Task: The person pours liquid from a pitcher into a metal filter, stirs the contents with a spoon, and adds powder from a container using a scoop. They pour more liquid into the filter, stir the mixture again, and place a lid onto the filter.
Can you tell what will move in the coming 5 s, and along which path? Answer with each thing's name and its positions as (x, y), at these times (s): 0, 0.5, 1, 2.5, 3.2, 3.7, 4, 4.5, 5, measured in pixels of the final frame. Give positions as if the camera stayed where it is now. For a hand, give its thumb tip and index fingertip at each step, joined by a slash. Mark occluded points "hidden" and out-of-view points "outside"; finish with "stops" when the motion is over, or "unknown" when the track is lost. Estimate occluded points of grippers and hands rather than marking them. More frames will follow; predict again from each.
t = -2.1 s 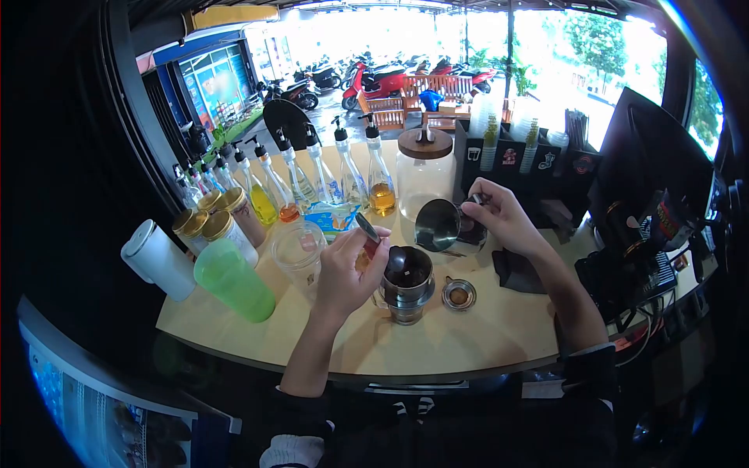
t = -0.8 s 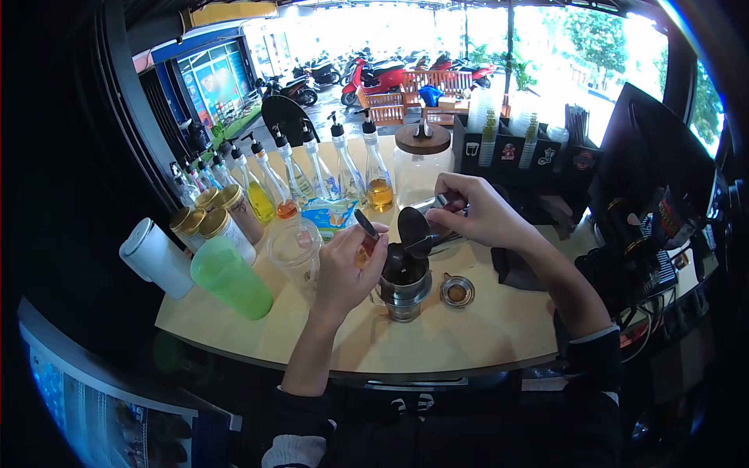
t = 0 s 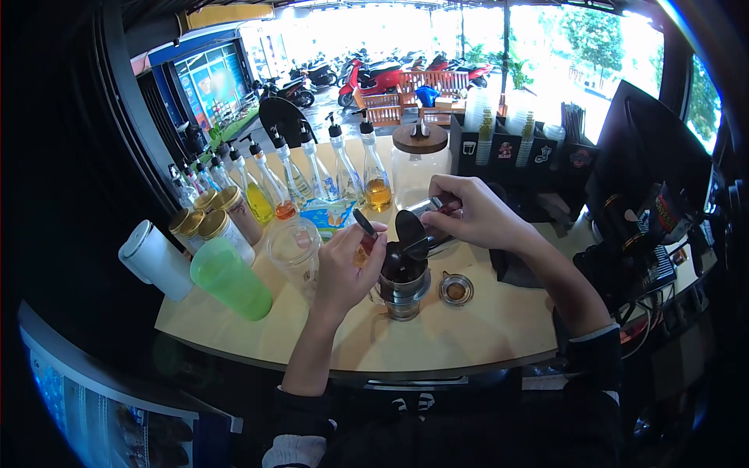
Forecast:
stainless steel pitcher: (426, 233) (422, 233) (415, 232) (410, 236) (408, 232) (442, 234) (463, 226) (455, 245) (451, 235)
metal spoon: (376, 238) (375, 236) (361, 235) (351, 235) (360, 235) (367, 235) (374, 236) (375, 245) (392, 247)
left hand: (381, 235)/(379, 226) (379, 235)/(379, 225) (366, 233)/(366, 222) (355, 232)/(355, 223) unknown
right hand: (428, 217)/(442, 202) (426, 218)/(440, 202) (420, 218)/(435, 202) (421, 218)/(442, 204) (418, 213)/(430, 198) (443, 215)/(459, 203) (465, 204)/(480, 205) (470, 222)/(474, 230) (458, 223)/(456, 200)

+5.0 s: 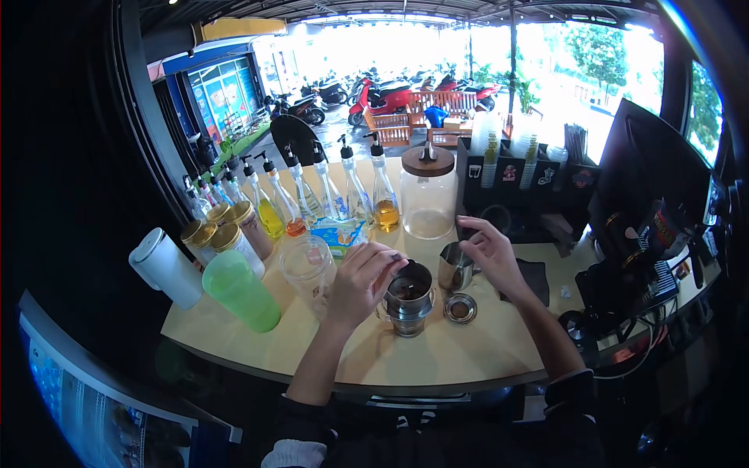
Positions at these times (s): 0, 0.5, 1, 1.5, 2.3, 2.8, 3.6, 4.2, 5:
metal spoon: (399, 266) (418, 277) (417, 279) (421, 281) (441, 258) (439, 241) (430, 236) (429, 243) (424, 257)
metal coffee drip filter: (408, 289) (407, 287) (407, 286) (406, 270) (410, 263) (410, 262) (407, 260) (408, 261) (402, 256)
left hand: (400, 261)/(399, 254) (415, 301)/(393, 253) (416, 303)/(400, 261) (408, 293)/(404, 240) (406, 292)/(416, 240) (404, 291)/(419, 239) (403, 290)/(415, 236) (404, 289)/(414, 238) (408, 282)/(403, 231)
right hand: (462, 244)/(460, 221) (428, 272)/(421, 264) (433, 278)/(425, 272) (439, 284)/(433, 280) (459, 250)/(442, 250) (447, 226)/(436, 234) (434, 229)/(426, 232) (432, 231)/(428, 233) (431, 260)/(426, 250)

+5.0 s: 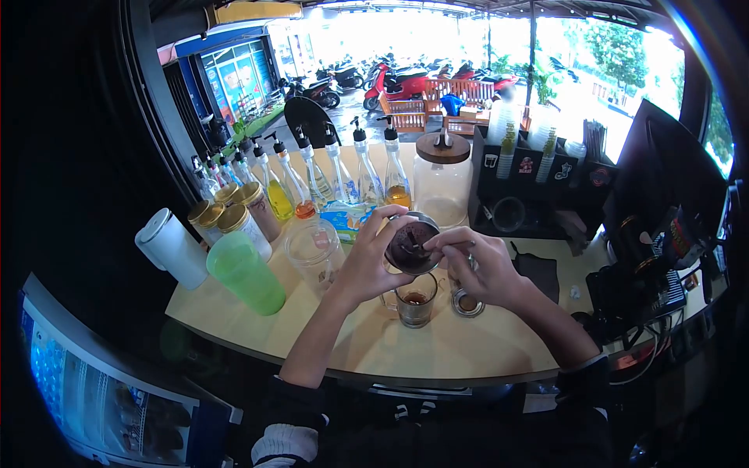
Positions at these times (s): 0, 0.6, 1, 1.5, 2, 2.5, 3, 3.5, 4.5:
metal spoon: (435, 247) (424, 261) (424, 259) (449, 250) (450, 236) (433, 234) (442, 237) (443, 235) (438, 227)
left hand: (417, 272)/(414, 219) (418, 274)/(414, 219) (419, 272)/(416, 219) (416, 275)/(423, 223) (416, 280)/(427, 228) (414, 281)/(427, 230) (419, 276)/(422, 222) stops
right hand: (442, 251)/(438, 240) (435, 272)/(429, 260) (436, 271)/(432, 263) (461, 242)/(450, 242) (455, 226)/(447, 232) (443, 227)/(437, 230) (447, 230)/(438, 231) (447, 228)/(440, 229) (441, 218)/(437, 228)

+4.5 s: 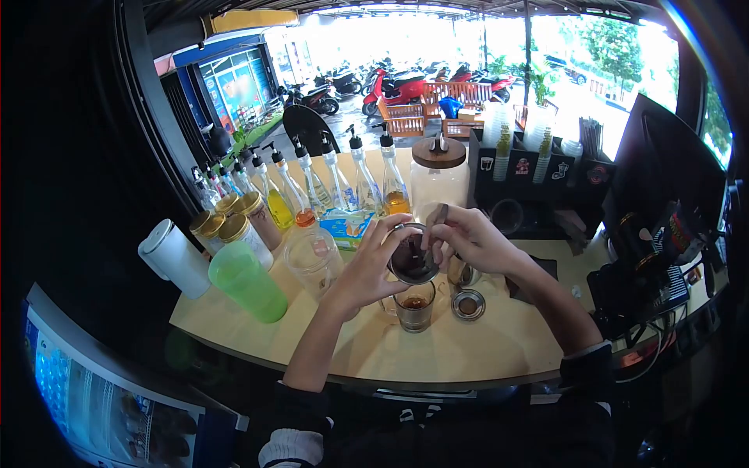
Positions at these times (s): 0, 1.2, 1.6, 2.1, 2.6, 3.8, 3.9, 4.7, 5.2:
metal spoon: (432, 233) (435, 232) (436, 240) (436, 234) (420, 239) (500, 254) (498, 268) (484, 316) (482, 317)
metal coffee drip filter: (413, 255) (413, 253) (412, 253) (414, 257) (415, 260) (407, 262) (407, 262) (411, 276) (413, 277)
left hand: (411, 281)/(415, 229) (418, 278)/(410, 225) (422, 275)/(407, 224) (417, 281)/(413, 227) (413, 283)/(417, 231) (412, 282)/(401, 232) (413, 283)/(401, 233) (421, 291)/(403, 247) (419, 297)/(398, 238)
right hand: (434, 224)/(431, 234) (438, 219)/(432, 224) (433, 235)/(428, 233) (438, 221)/(435, 229) (419, 229)/(424, 235) (534, 227)/(526, 231) (528, 247)/(520, 253) (502, 321)/(501, 318) (497, 315)/(501, 314)

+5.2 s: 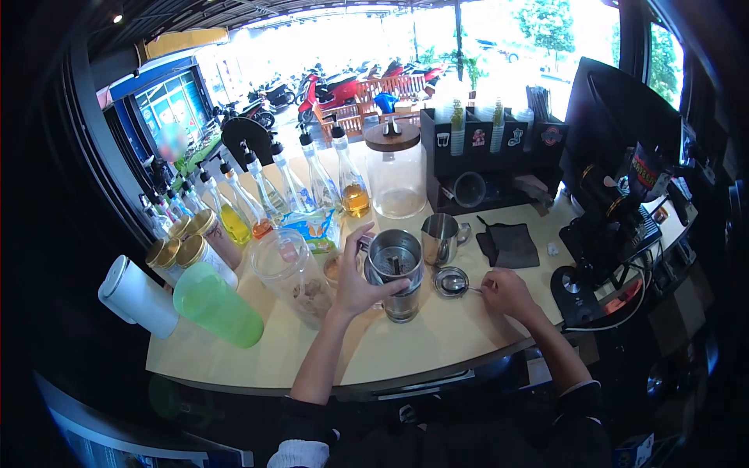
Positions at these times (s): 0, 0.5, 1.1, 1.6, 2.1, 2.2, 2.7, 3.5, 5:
stainless steel pitcher: (440, 239) (438, 238) (431, 204) (432, 211) (418, 218) (418, 217) (417, 222) (403, 221) (420, 222)
metal coffee drip filter: (394, 262) (395, 260) (394, 261) (395, 263) (394, 262) (395, 261) (396, 262) (397, 259) (383, 245)
left hand: (406, 281)/(370, 224) (404, 286)/(359, 226) (403, 285)/(360, 226) (403, 284)/(356, 221) (402, 284)/(357, 220) (402, 285)/(357, 219) (404, 285)/(359, 221) (406, 282)/(371, 234) (392, 265)/(361, 222)
right hand: (484, 285)/(487, 284) (459, 222)/(455, 228) (458, 179)/(466, 184) (447, 182)/(468, 182) (428, 193)/(450, 187) (426, 194)/(447, 187) (422, 202)/(442, 192) (403, 201)/(424, 189) (422, 201)/(444, 191)

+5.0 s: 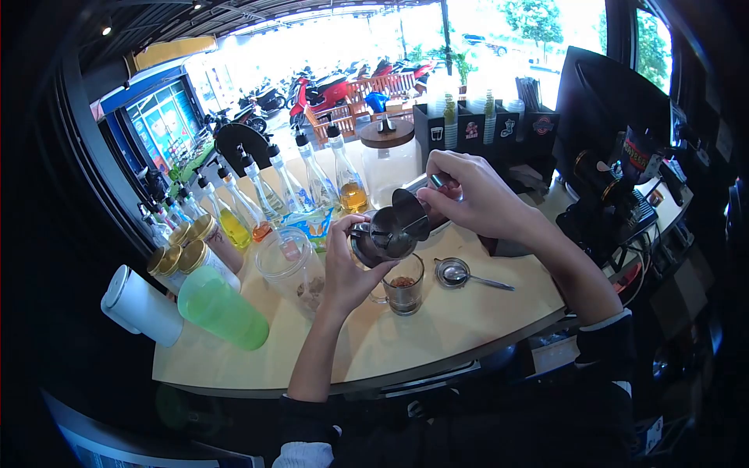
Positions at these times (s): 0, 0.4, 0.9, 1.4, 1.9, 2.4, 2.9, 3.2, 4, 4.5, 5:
stainless steel pitcher: (421, 209) (438, 199) (457, 219) (459, 233) (460, 235) (460, 235) (456, 241) (456, 241) hidden hidden hidden
metal coffee drip filter: (385, 238) (386, 239) (384, 242) (392, 250) (394, 255) (397, 256) (400, 267) stops
clear plastic powder container: (294, 270) (294, 270) (294, 270) (294, 270) (294, 270) (294, 270) (294, 270) (301, 277) (323, 281) stops
left hand: (394, 257)/(361, 216) (401, 260)/(360, 218) (395, 264)/(354, 222) (402, 270)/(362, 225) (400, 280)/(367, 228) (405, 287)/(369, 219) (284, 285)/(252, 276) (316, 299)/(275, 278) (345, 315)/(304, 281) stops
right hand: (421, 190)/(442, 181) (439, 177)/(458, 172) (464, 193)/(474, 200) (476, 213)/(480, 223) (480, 224)/(481, 231) (480, 226)/(482, 230) (488, 221)/(491, 218) (420, 209)/(418, 199) (325, 293)/(324, 282) (327, 291)/(325, 285) (332, 291)/(325, 285)

